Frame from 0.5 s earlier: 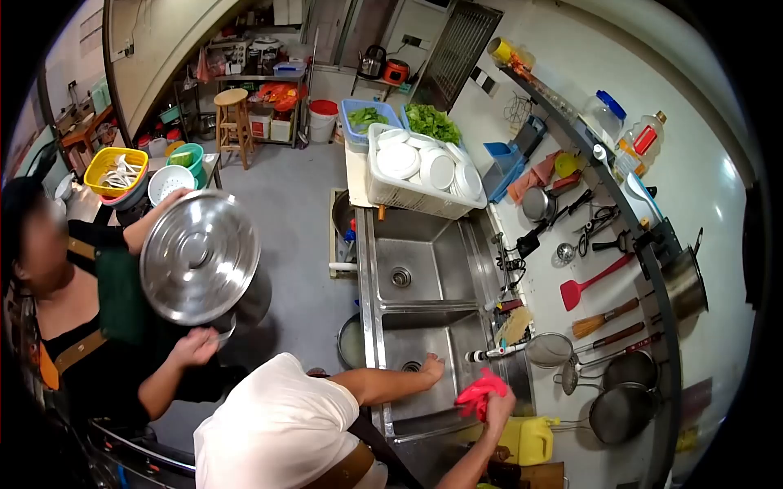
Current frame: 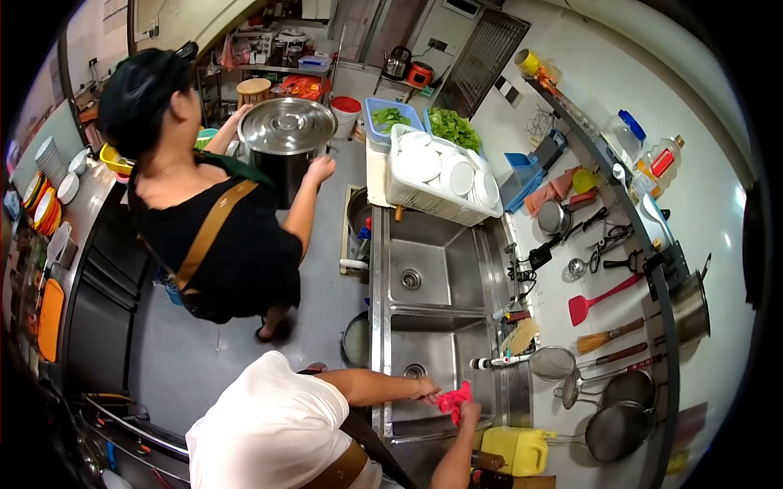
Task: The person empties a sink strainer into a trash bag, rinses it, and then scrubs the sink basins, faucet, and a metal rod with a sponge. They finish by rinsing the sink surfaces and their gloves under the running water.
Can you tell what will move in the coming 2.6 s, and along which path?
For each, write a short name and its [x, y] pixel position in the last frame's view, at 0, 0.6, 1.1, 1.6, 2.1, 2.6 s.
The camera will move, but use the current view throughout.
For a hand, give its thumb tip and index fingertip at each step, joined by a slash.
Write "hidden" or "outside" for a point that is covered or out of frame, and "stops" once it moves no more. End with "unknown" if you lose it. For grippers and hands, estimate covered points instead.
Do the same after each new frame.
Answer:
red rubber gloves: [454, 401] [465, 382] [511, 374] [533, 364] [519, 380] [520, 379]
left hand: [442, 390]/[438, 397] [479, 369]/[477, 368] [531, 378]/[537, 354] [549, 366]/[560, 341] [524, 391]/[540, 369] [518, 385]/[534, 377]
right hand: [464, 404]/[463, 407] [454, 407]/[465, 406] [471, 391]/[475, 393] [458, 404]/[464, 399] [461, 419]/[463, 416] [465, 441]/[466, 437]

